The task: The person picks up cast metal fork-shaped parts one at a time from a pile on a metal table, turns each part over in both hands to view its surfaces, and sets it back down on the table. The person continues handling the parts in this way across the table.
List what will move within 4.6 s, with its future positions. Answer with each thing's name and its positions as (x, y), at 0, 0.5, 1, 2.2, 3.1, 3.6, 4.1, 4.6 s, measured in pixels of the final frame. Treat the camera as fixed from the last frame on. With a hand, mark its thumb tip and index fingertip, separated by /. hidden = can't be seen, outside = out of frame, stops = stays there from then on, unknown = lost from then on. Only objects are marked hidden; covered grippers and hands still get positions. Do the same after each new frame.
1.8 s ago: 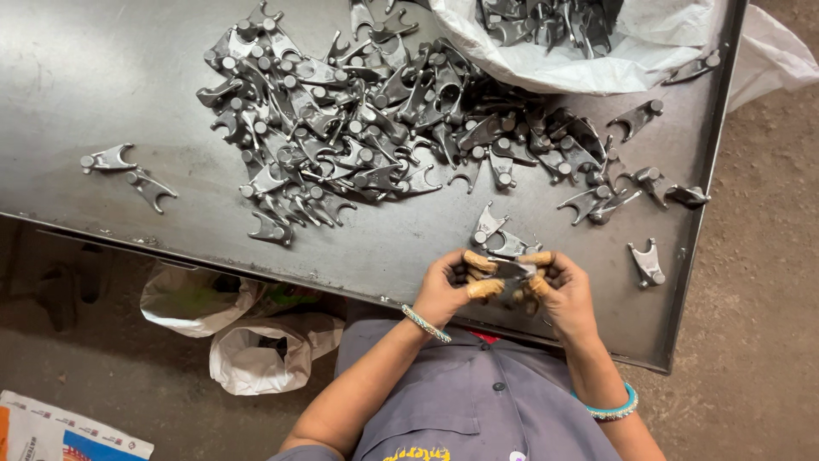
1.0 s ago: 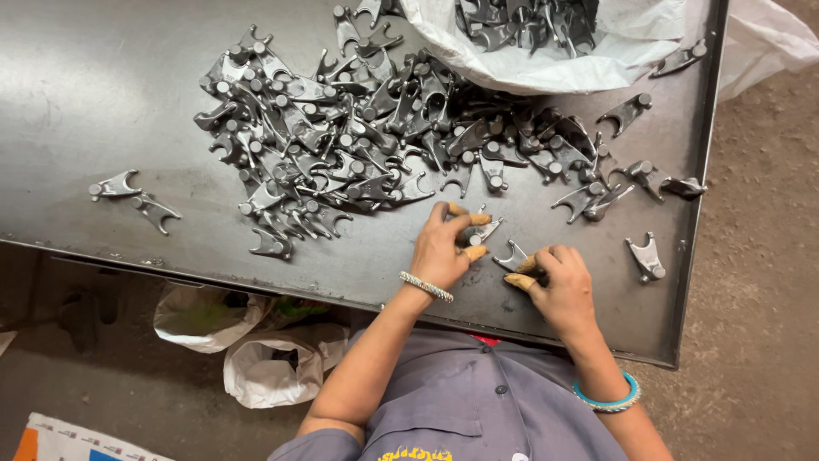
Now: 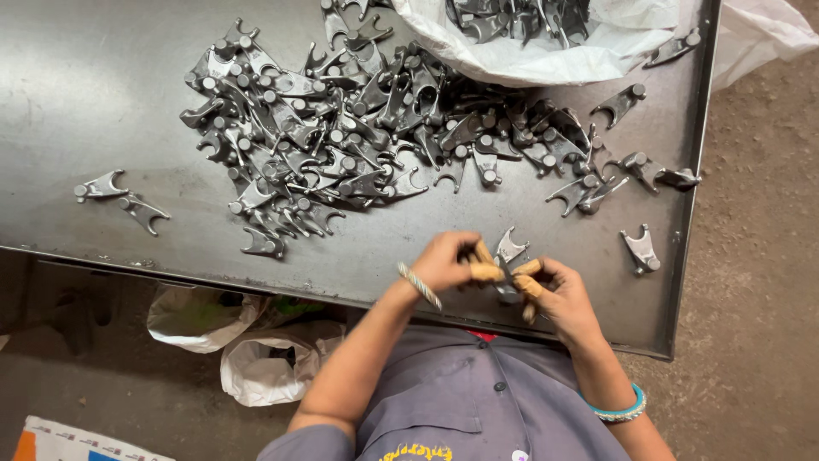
cast metal fork part: hidden hidden hidden hidden hidden (524, 229) (522, 263) (520, 266)
left hand: (496, 270)/(486, 262) (481, 207)/(476, 185) (479, 261)/(481, 226) (354, 243)/(320, 212) (363, 268)/(356, 201) (443, 277)/(424, 209) (475, 257)/(456, 211) (479, 258)/(477, 239)
right hand: (520, 275)/(515, 273) (479, 271)/(498, 252) (529, 260)/(524, 256) (513, 120)/(518, 96) (405, 244)/(385, 194) (515, 241)/(528, 216) (547, 273)/(561, 232) (547, 277)/(557, 244)

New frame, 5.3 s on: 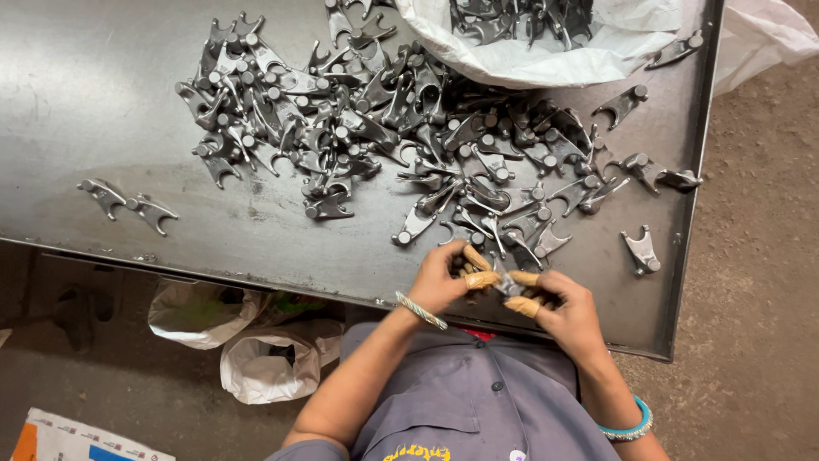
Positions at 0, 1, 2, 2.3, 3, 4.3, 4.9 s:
cast metal fork part: (518, 247) (515, 271) (508, 276) (488, 197) hidden hidden hidden
cast metal fork part: (549, 241) (549, 241) (549, 241) (549, 241) (532, 275) (493, 253) hidden
cast metal fork part: (530, 223) (530, 223) (530, 223) (530, 223) (530, 223) (530, 223) (521, 248)
left hand: (492, 278)/(485, 269) (480, 280)/(479, 247) (495, 285)/(493, 271) (493, 214)/(491, 197) (478, 261)/(476, 237) (497, 251)/(489, 239) (476, 239)/(476, 220)
right hand: (510, 302)/(515, 274) (539, 280)/(549, 247) (515, 296)/(513, 282) (527, 272)/(554, 244) (541, 276)/(547, 269) (529, 266)/(536, 250) (522, 272)/(534, 256)

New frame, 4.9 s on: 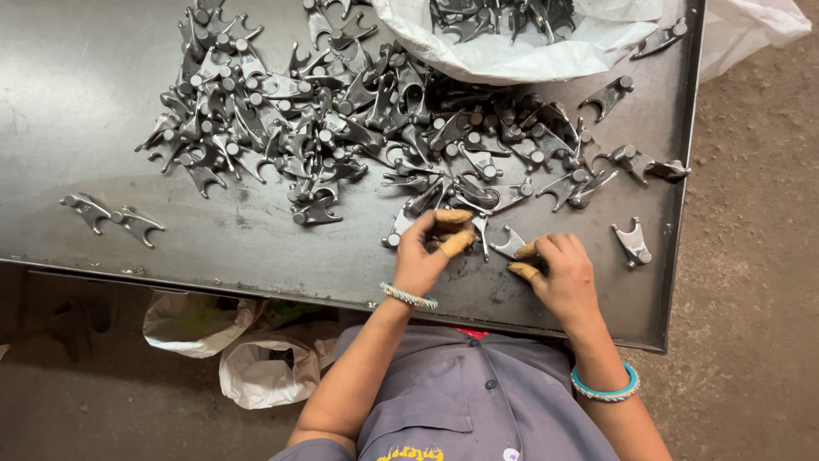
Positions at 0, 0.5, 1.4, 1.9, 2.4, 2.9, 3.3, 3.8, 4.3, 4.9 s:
cast metal fork part: (512, 196) (512, 196) (508, 195) (516, 241) (507, 251) (459, 138) hidden hidden hidden hidden
cast metal fork part: (476, 193) (476, 193) (476, 193) (476, 193) (476, 193) (476, 193) (492, 218) (510, 267) (506, 253) (515, 259)
left hand: (467, 237)/(466, 218) (488, 273)/(489, 245) (477, 203)/(474, 174) (466, 251)/(462, 224) (483, 263)/(485, 236) (459, 193)/(458, 170) (460, 242)/(453, 213) (462, 264)/(462, 220) (461, 261)/(462, 221) (489, 282)/(480, 241)
right hand: (514, 268)/(525, 252) (542, 254)/(525, 255) (513, 210)/(519, 179) (512, 260)/(543, 237) (536, 246)/(522, 247) (506, 234)/(511, 212) (489, 238)/(500, 217) (500, 281)/(521, 245) (505, 273)/(525, 251) (552, 250)/(526, 255)

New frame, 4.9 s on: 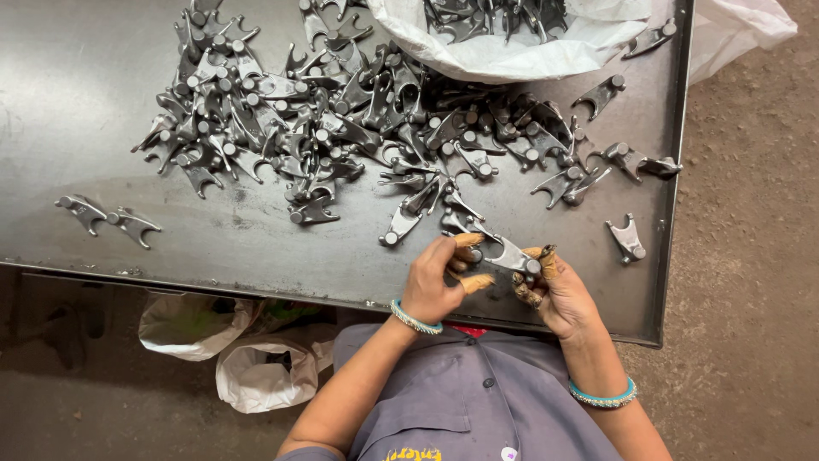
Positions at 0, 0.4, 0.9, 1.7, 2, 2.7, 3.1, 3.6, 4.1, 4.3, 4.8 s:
cast metal fork part: (512, 257) (503, 274) hidden hidden hidden hidden hidden hidden hidden hidden hidden
cast metal fork part: (476, 231) (476, 231) (487, 233) (525, 238) (527, 254) (504, 260) (499, 263) (393, 269) (100, 339) (115, 362) hidden
cast metal fork part: hidden hidden (462, 249) (462, 249) (478, 254) hidden hidden hidden hidden hidden (496, 247)
left hand: (486, 281)/(476, 241) (486, 273)/(486, 261) (475, 195)/(470, 166) (473, 263)/(468, 227) (489, 272)/(485, 228) (480, 258)/(482, 251) (480, 263)/(481, 258) (404, 266)/(399, 266) (103, 325)/(104, 335) (135, 311)/(123, 315) (460, 262)/(440, 222)
right hand: (548, 249)/(522, 254) (523, 257)/(510, 267) (504, 244)/(512, 236) (523, 256)/(537, 229) (548, 252)/(545, 223) (529, 253)/(514, 253) (531, 259)/(520, 271) (481, 249)/(486, 220) (491, 223)/(495, 212) (495, 228)/(498, 221) (516, 254)/(530, 226)

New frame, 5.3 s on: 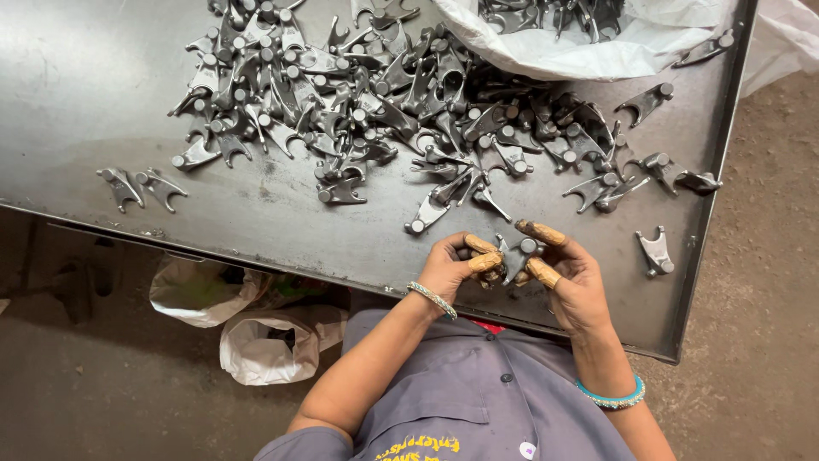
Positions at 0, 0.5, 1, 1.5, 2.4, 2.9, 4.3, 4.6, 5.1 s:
cast metal fork part: (514, 256) (513, 254) (494, 247) (503, 225) (566, 74) hidden hidden hidden hidden
cast metal fork part: (429, 214) (429, 214) (429, 214) (429, 214) (429, 214) (446, 227) (495, 241) stops
cast metal fork part: (490, 202) (490, 202) (490, 202) (490, 202) (490, 202) (509, 213) (507, 257) (509, 257) (502, 250)
left hand: (491, 258)/(490, 249) (483, 239)/(489, 245) (465, 236)/(473, 232) (441, 230)/(428, 194) (442, 229)/(413, 172) (454, 246)/(436, 190) (479, 254)/(477, 242) (480, 251)/(479, 240) (475, 238)/(480, 239)
right hand: (532, 264)/(532, 231) (534, 258)/(526, 250) (510, 257)/(512, 255) (520, 241)/(523, 241) (571, 154)/(583, 133) (493, 221)/(507, 194) (530, 266)/(537, 233) (530, 265)/(539, 234) (520, 265)/(511, 244)

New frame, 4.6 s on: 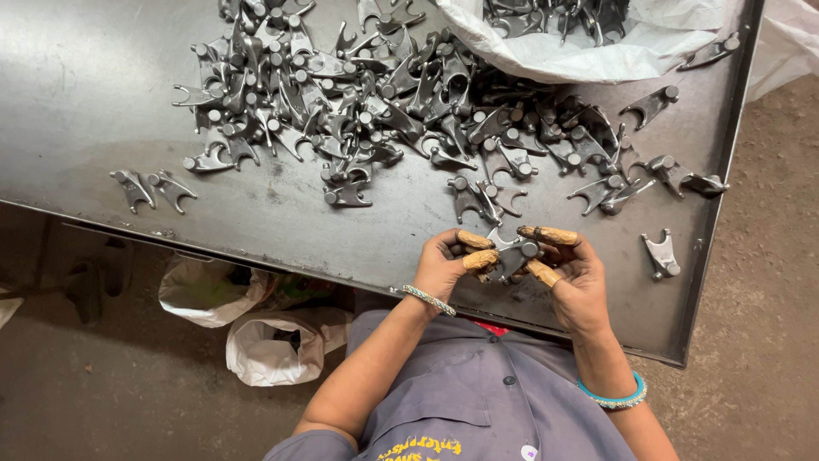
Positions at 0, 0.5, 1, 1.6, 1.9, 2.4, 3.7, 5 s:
cast metal fork part: hidden hidden hidden (512, 263) (540, 258) (536, 242) hidden hidden
cast metal fork part: (503, 241) (503, 241) (503, 241) (503, 241) (494, 246) (492, 248) (488, 255) (522, 247)
left hand: (485, 254)/(485, 243) (480, 241)/(485, 242) (497, 266)/(489, 258) (503, 215)/(500, 183) (486, 257)/(482, 227) (489, 266)/(487, 236) (469, 245)/(462, 241) (464, 237)/(459, 221)
right hand: (536, 268)/(545, 237) (526, 268)/(516, 247) (520, 287)/(514, 267) (495, 274)/(525, 250) (532, 269)/(557, 249) (535, 269)/(563, 237) (560, 201)/(578, 182) (525, 234)/(527, 218)

